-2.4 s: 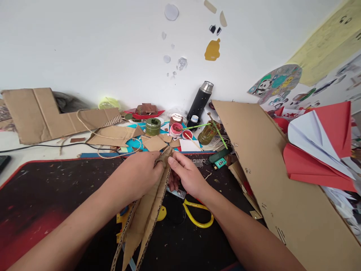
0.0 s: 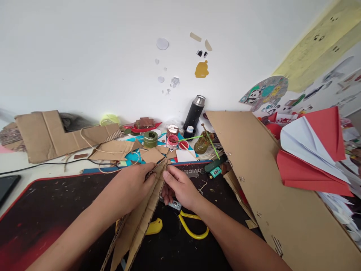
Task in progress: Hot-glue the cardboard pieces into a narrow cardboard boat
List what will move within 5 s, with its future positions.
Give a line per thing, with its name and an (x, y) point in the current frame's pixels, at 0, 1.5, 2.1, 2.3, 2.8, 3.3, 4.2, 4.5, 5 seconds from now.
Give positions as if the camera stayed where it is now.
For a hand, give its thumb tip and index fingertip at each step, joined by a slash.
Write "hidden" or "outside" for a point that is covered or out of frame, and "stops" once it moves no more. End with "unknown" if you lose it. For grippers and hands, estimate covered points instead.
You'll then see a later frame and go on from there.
left hand: (152, 172)/(154, 178) (158, 163)/(159, 179) (159, 165)/(159, 179) (160, 164)/(160, 177) (161, 162)/(161, 177) (166, 161)/(161, 180) stops

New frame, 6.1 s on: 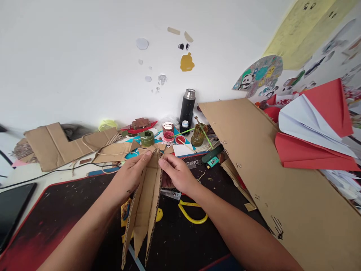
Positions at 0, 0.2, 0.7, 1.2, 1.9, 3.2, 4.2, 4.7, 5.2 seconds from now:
narrow cardboard boat hull: (144, 203) (142, 205) (141, 206) (146, 202) (147, 196) (147, 198) (150, 197) stops
left hand: (155, 150)/(160, 159) (155, 151)/(160, 155) (153, 152)/(158, 155) (151, 152)/(154, 156) (148, 150)/(151, 158) (155, 150)/(161, 158) (155, 151)/(160, 158) (154, 151)/(161, 155) (155, 151)/(160, 158)

